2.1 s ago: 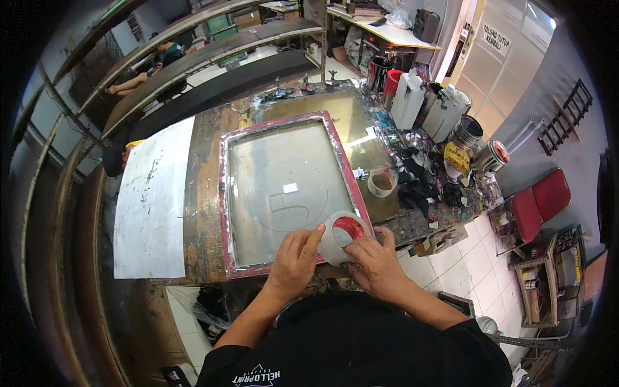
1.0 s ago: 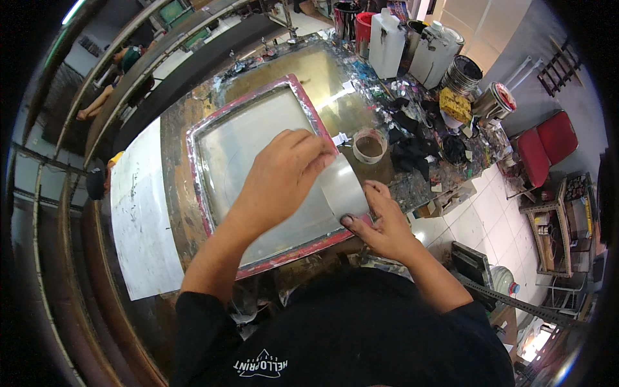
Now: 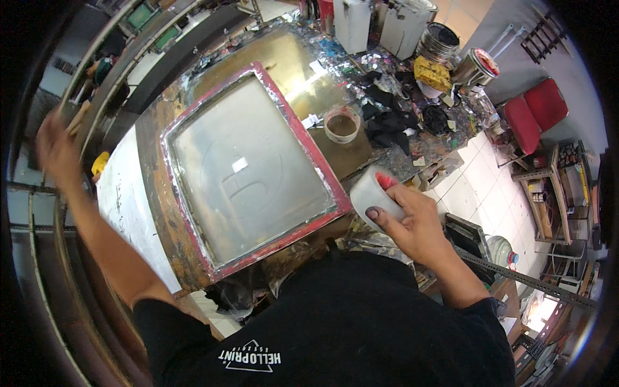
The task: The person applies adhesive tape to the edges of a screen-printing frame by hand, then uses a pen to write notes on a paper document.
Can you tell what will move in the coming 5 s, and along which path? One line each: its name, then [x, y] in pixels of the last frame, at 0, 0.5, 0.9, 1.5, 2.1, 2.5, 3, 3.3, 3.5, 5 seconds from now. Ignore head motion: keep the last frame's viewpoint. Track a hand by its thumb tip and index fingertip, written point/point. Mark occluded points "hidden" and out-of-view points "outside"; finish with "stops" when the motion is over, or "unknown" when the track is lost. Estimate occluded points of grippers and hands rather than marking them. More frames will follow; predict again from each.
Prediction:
clear tape roll with red core: [377, 196] [435, 306] [441, 312] [391, 153] stops
long clear tape strip: hidden [242, 385] [245, 386] [235, 368] [335, 164] [314, 193] [304, 195] [278, 152] [259, 152] [286, 126]
left hand: [64, 127]/[58, 116] [74, 345]/[69, 337] [70, 324]/[69, 315] [80, 305]/[78, 294] [143, 260]/[138, 253] [205, 240]/[204, 236] [215, 253]/[199, 241] [243, 269]/[239, 261] [253, 271]/[250, 259] [332, 209]/[326, 194]
right hand: [370, 217]/[380, 201] [383, 355]/[404, 359] [388, 330]/[412, 329] [362, 246]/[381, 196] [433, 129]/[432, 120] [483, 85]/[483, 79] [465, 30]/[461, 26] outside outside [263, 73]/[256, 67]

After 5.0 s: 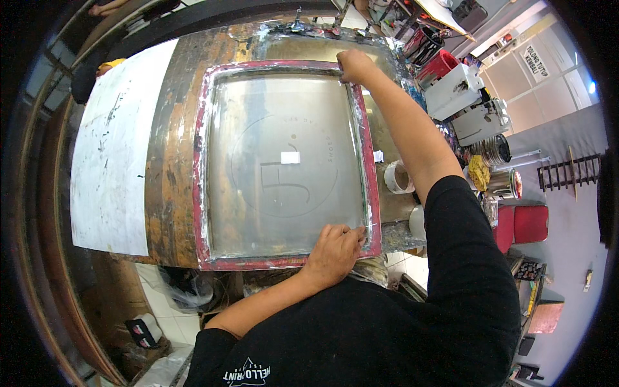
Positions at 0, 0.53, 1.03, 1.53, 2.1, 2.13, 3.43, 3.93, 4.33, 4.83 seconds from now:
long clear tape strip: [362, 150] [360, 157] [361, 156] [362, 148] [359, 161] [358, 164] [362, 162] [356, 156] [357, 157] [362, 156]
left hand: [359, 246]/[363, 230] [358, 244]/[359, 232] [355, 249]/[361, 235] [352, 251]/[359, 239] [355, 252]/[361, 238] [356, 251]/[362, 237] [347, 205]/[344, 209] [328, 91]/[327, 78] [330, 92]/[330, 73] [333, 93]/[335, 79]
right hand: [345, 77]/[342, 68] [340, 73]/[338, 66] [333, 71]/[333, 69] [341, 75]/[342, 66] [345, 88]/[344, 66] [347, 92]/[344, 69] [373, 209]/[362, 187] [342, 87]/[346, 71] [341, 82]/[345, 71] [346, 78]/[348, 71]

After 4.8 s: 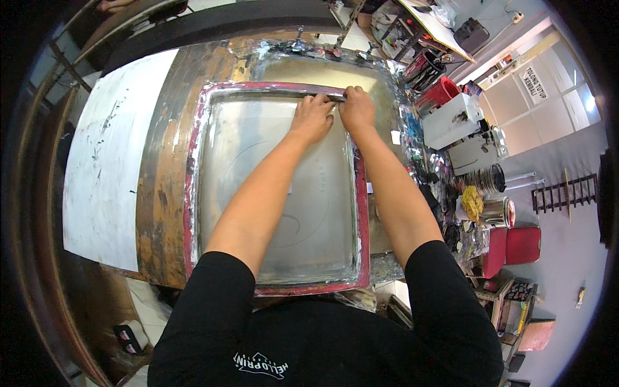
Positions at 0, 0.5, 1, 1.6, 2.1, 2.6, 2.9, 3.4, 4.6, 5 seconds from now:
left hand: [330, 118]/[333, 103] [330, 118]/[328, 100] [331, 119]/[328, 100] [330, 118]/[327, 99] [336, 119]/[338, 98] [335, 117]/[334, 102] [335, 115]/[336, 103] [336, 115]/[340, 101] [342, 112]/[336, 108] [340, 111]/[334, 104]
right hand: [344, 102]/[346, 95] [343, 114]/[332, 105] [343, 112]/[341, 109] [347, 112]/[346, 108] [348, 109]/[342, 106] [346, 103]/[334, 101] [345, 109]/[338, 107] [345, 115]/[334, 110] [350, 105]/[348, 98] [350, 104]/[350, 97]

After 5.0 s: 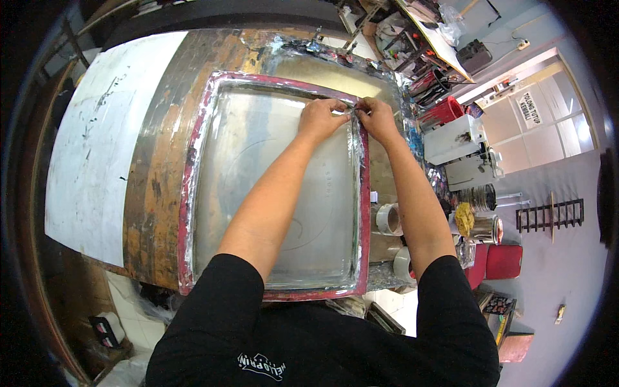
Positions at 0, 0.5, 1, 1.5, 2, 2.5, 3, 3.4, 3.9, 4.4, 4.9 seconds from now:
long clear tape strip: [359, 195] [357, 194] [359, 195] [356, 194] [357, 196] [357, 195] [358, 196] [357, 199] [356, 201] [355, 202] [354, 217]
right hand: [357, 111]/[358, 105] [356, 111]/[357, 104] [356, 111]/[358, 106] [355, 111]/[358, 107] [353, 111]/[359, 108] [355, 113]/[357, 105] [357, 130]/[357, 116] [342, 144]/[352, 132] [338, 138]/[352, 125] stops

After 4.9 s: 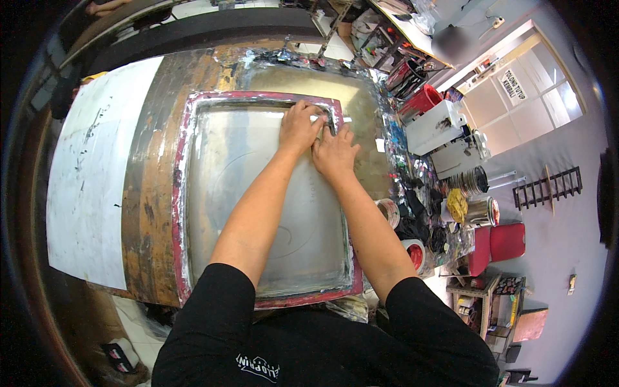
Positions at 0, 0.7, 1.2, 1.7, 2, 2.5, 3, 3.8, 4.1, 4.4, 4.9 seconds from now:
long clear tape strip: [345, 218] [345, 221] [345, 199] [345, 199] [345, 197] [342, 193] [346, 196] stops
left hand: [325, 118]/[320, 114] [317, 104]/[316, 103] [316, 106]/[317, 105] [315, 115]/[314, 110] [321, 125]/[320, 117] [320, 124]/[313, 108] [323, 124]/[318, 114] [323, 123]/[324, 110] [318, 123]/[321, 109] [324, 125]/[325, 110] [326, 126]/[329, 106]
right hand: [315, 140]/[330, 126] [313, 135]/[329, 120] [321, 126]/[334, 110] [329, 110]/[337, 100] [330, 109]/[334, 101] [324, 107]/[334, 101] [330, 106]/[331, 102] [331, 119]/[333, 111] [328, 113]/[331, 106] [331, 108]/[335, 99] [398, 198]/[403, 179]

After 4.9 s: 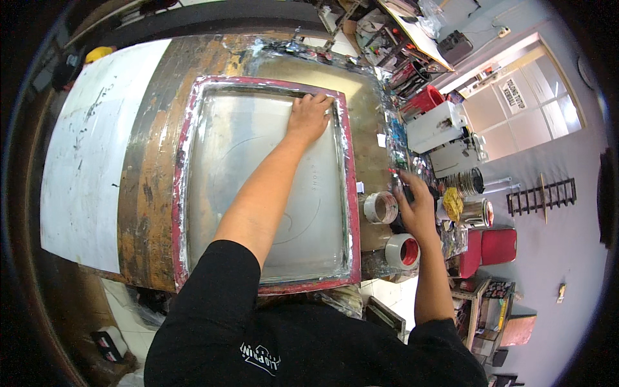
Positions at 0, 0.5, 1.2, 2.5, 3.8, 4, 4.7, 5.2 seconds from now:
clear tape roll with red core: [402, 251] [408, 250] [413, 270] [430, 307] [404, 247] stops
short clear tape strip: hidden hidden hidden [376, 364] outside outside [343, 119] [341, 117]
left hand: [327, 117]/[331, 98] [328, 108]/[333, 81] [391, 286]/[405, 255] [340, 371]/[332, 375] outside outside [339, 137]/[342, 134] [335, 126]/[341, 127]
right hand: [396, 190]/[401, 172] [396, 268]/[406, 250] [393, 291]/[404, 280] [410, 342]/[432, 337] outside/[477, 379] outside [336, 102]/[341, 96] [334, 100]/[333, 95]

